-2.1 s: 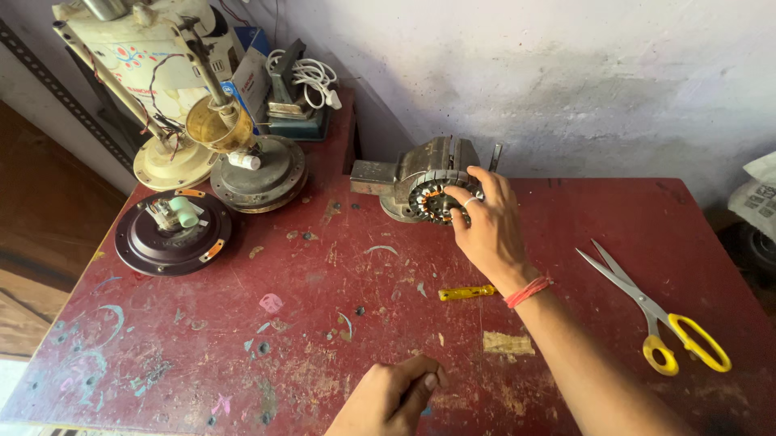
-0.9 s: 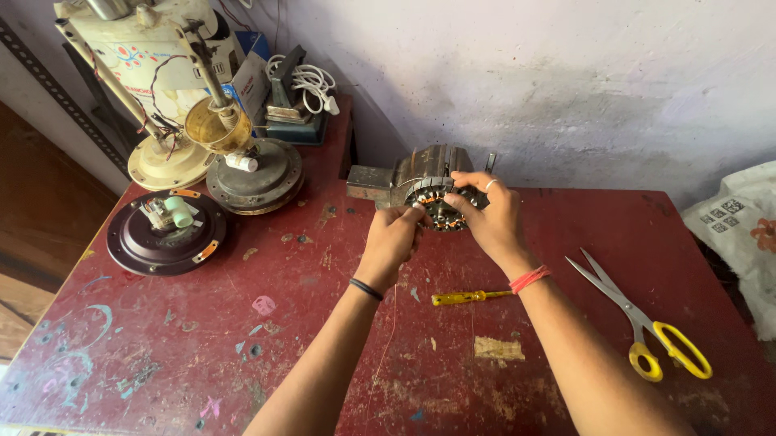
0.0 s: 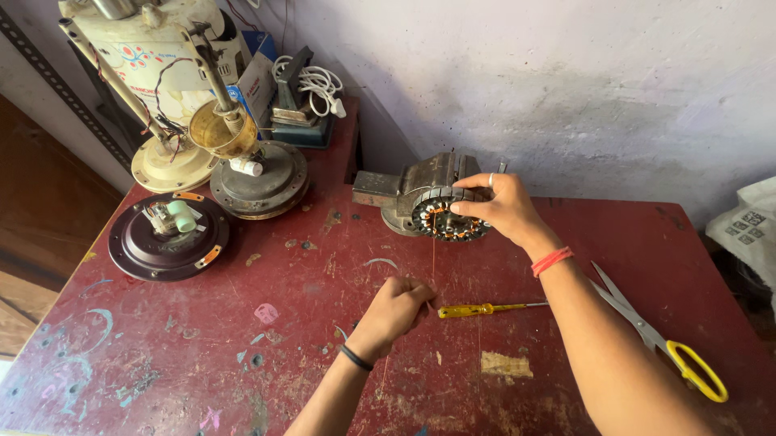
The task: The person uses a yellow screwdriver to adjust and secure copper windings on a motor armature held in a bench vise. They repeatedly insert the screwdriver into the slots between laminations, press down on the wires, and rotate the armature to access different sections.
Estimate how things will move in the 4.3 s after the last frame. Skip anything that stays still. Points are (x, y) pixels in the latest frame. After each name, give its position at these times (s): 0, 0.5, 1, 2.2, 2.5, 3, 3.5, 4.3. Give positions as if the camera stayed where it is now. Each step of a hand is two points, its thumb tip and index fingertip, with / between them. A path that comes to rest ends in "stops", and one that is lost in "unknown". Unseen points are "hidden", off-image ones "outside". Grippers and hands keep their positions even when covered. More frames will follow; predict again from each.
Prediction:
thin copper wire strand: (433, 269) (429, 287) (435, 305) hidden hidden hidden hidden (392, 358)
left hand: (429, 288)/(436, 310) (427, 321)/(429, 348) (437, 356)/(435, 383) (383, 360)/(422, 334) (430, 236)/(445, 231) (450, 408)/(465, 391) (432, 260)/(429, 292) (432, 233)/(440, 253)
right hand: (455, 210)/(455, 190) (454, 209)/(450, 191) (457, 215)/(450, 192) (440, 320)/(436, 316) (406, 433)/(404, 426) (458, 226)/(456, 205) (457, 211)/(459, 204) (456, 203)/(461, 181)

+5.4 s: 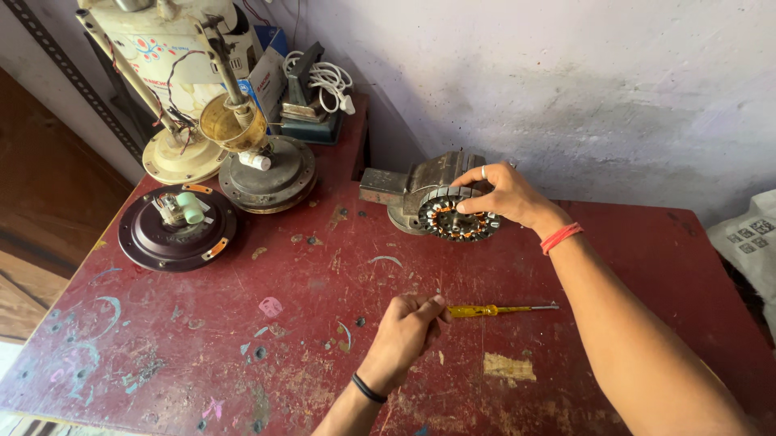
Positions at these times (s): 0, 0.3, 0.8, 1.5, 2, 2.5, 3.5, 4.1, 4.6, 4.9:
yellow screwdriver: (496, 310) (496, 310) (496, 310) (496, 310) (496, 310) (496, 310) (595, 239) (540, 231) (527, 231) (525, 236)
thin copper wire strand: (440, 276) hidden hidden hidden hidden (425, 257) stops
left hand: (438, 296)/(446, 325) (446, 309)/(456, 340) (439, 317)/(446, 346) (428, 372)/(447, 367) (426, 422)/(453, 417) (320, 223)/(320, 225) (338, 230)/(329, 235) (336, 233)/(331, 236) (435, 211)/(443, 177) (444, 225)/(458, 194)
right hand: (463, 211)/(454, 191) (464, 211)/(454, 191) (456, 220)/(457, 195) (485, 211)/(490, 205) (450, 290)/(449, 279) (487, 354)/(481, 338) (528, 247)/(539, 240) (488, 219)/(499, 218) (485, 224)/(493, 220) (491, 232)/(498, 224)

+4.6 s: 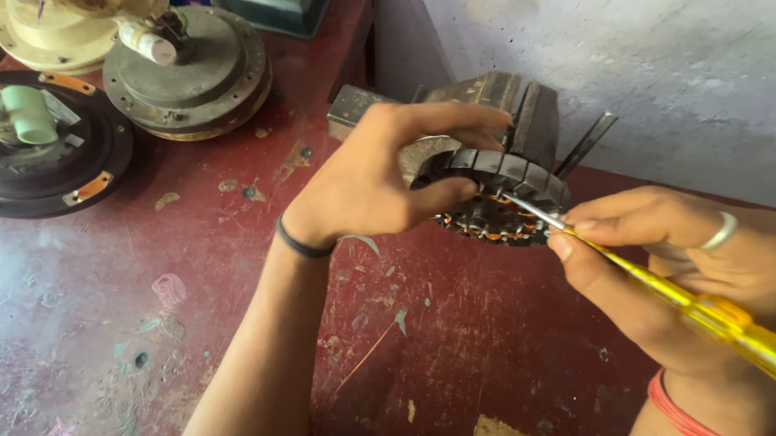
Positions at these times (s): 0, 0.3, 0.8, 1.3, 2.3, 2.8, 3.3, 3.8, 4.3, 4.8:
yellow screwdriver: (706, 312) (697, 321) (716, 330) (722, 347) (683, 370) (623, 376) (769, 325) (718, 338) (758, 348) (666, 378)
round motor armature with copper windings: (491, 197) (493, 198) (509, 202) (511, 205) stops
left hand: (466, 188)/(499, 117) (478, 215)/(522, 160) (488, 228)/(529, 157) (494, 223)/(532, 157) (496, 225)/(527, 154) (495, 230)/(540, 155) (485, 222)/(534, 160) (486, 231)/(538, 147) (494, 225)/(540, 149) (492, 227)/(529, 160)
right hand: (567, 233)/(589, 232) (572, 248)/(597, 240) (578, 261)/(597, 243) (593, 279)/(619, 261) (557, 269)/(587, 264) (542, 266)/(573, 264) (629, 267)/(638, 241) (563, 243)/(569, 224) (584, 257)/(588, 245) (548, 252)/(564, 244)

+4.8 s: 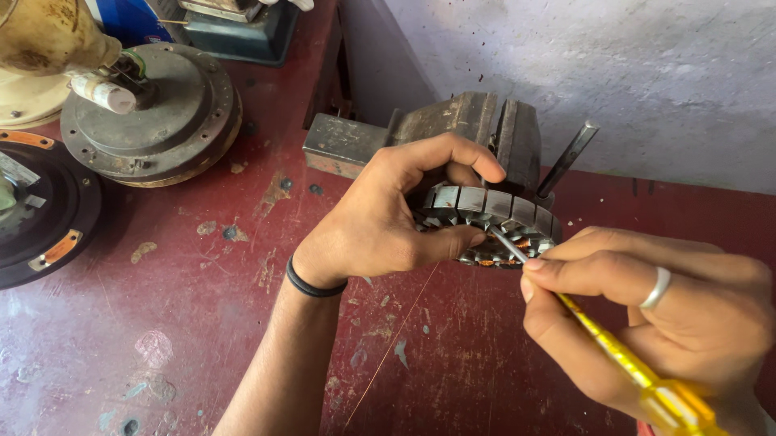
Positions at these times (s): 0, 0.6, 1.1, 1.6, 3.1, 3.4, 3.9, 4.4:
yellow screwdriver: (658, 391) (644, 381) (663, 394) (665, 389) (603, 401) (572, 399) (667, 411) (647, 389)
left hand: (468, 246)/(497, 177) (469, 241)/(499, 178) (462, 241)/(501, 172) (463, 234)/(496, 167) (473, 244)/(506, 168) (480, 244)/(514, 167) (461, 241)/(500, 163) (463, 244)/(501, 175)
right hand: (526, 269)/(540, 260) (520, 259)/(540, 259) (523, 278)/(538, 268) (534, 278)/(541, 267) (510, 271)/(527, 265) (509, 269)/(526, 263) (544, 289)/(562, 264) (530, 290)/(540, 275)

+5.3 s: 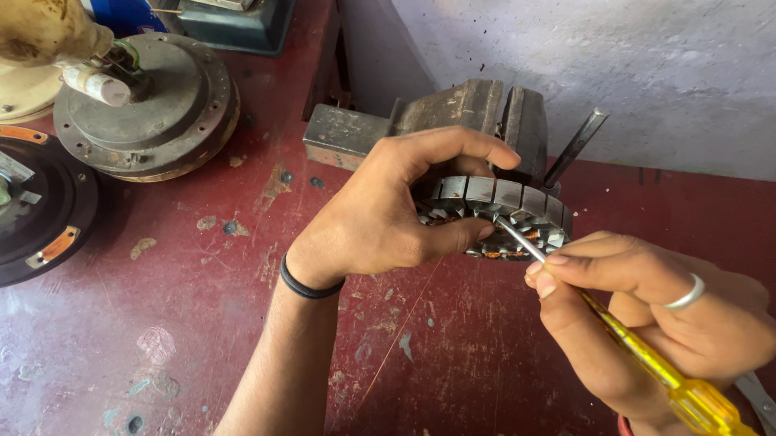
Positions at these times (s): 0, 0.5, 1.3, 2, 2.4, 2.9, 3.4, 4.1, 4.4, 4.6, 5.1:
yellow screwdriver: (684, 391) (647, 398) (715, 428) (654, 206) (595, 234) (562, 261) (565, 275) stops
round motor armature with copper windings: (493, 218) (491, 219) (501, 223) (492, 225) (492, 225) (492, 225) (492, 225) (501, 219) (504, 214) (509, 210) (481, 221)
thin copper wire strand: (396, 339) (396, 339) (396, 339) hidden hidden (398, 415) hidden hidden hidden (429, 374) hidden
left hand: (481, 238)/(516, 159) (479, 243)/(504, 169) (489, 241)/(508, 170) (438, 259)/(447, 254) (449, 287)/(468, 284) (457, 352)/(485, 354) (475, 426)/(507, 427) (479, 204)/(470, 178) (486, 189)/(470, 173) (500, 173)/(475, 169) (443, 311)/(438, 327)
right hand: (554, 282)/(561, 249) (539, 279)/(551, 272) (562, 299)/(582, 272) (631, 216)/(644, 205) (584, 248)/(600, 255) (552, 270)/(574, 289) (500, 274)/(502, 242) (493, 259)/(511, 233) (496, 257)/(515, 236) (502, 252)/(518, 232) (514, 242)/(522, 237)

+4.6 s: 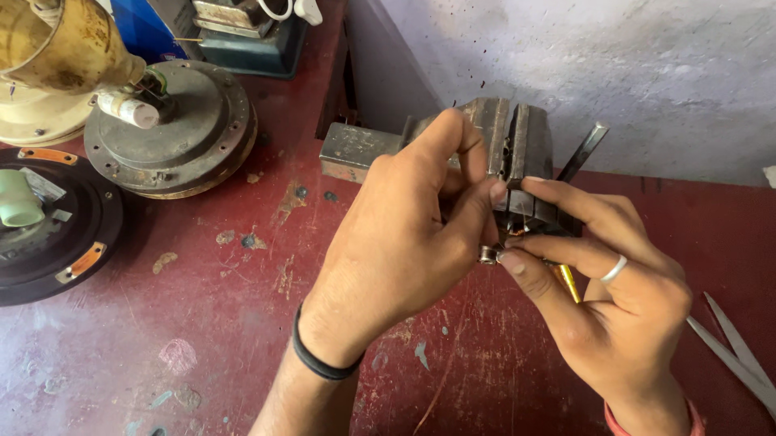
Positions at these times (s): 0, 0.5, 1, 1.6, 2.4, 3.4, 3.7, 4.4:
round motor armature with copper windings: (512, 216) (485, 227) (506, 219) (515, 226) (501, 225) (495, 227) stops
thin copper wire strand: (444, 369) hidden hidden hidden (452, 348) (458, 362) (458, 367) (461, 386)
left hand: (503, 181)/(480, 178) (453, 312)/(448, 328) (485, 208)/(475, 262) (491, 225)/(467, 274) (493, 231)/(477, 275) (491, 295)/(474, 329) (498, 308)/(480, 332) (499, 323)/(499, 338)
right hand: (506, 256)/(521, 237) (518, 246)/(525, 241) (506, 255)/(545, 213) (513, 242)/(513, 193) (509, 244)/(501, 204) (504, 251)/(495, 203) (499, 249)/(494, 201) (497, 245)/(496, 175)

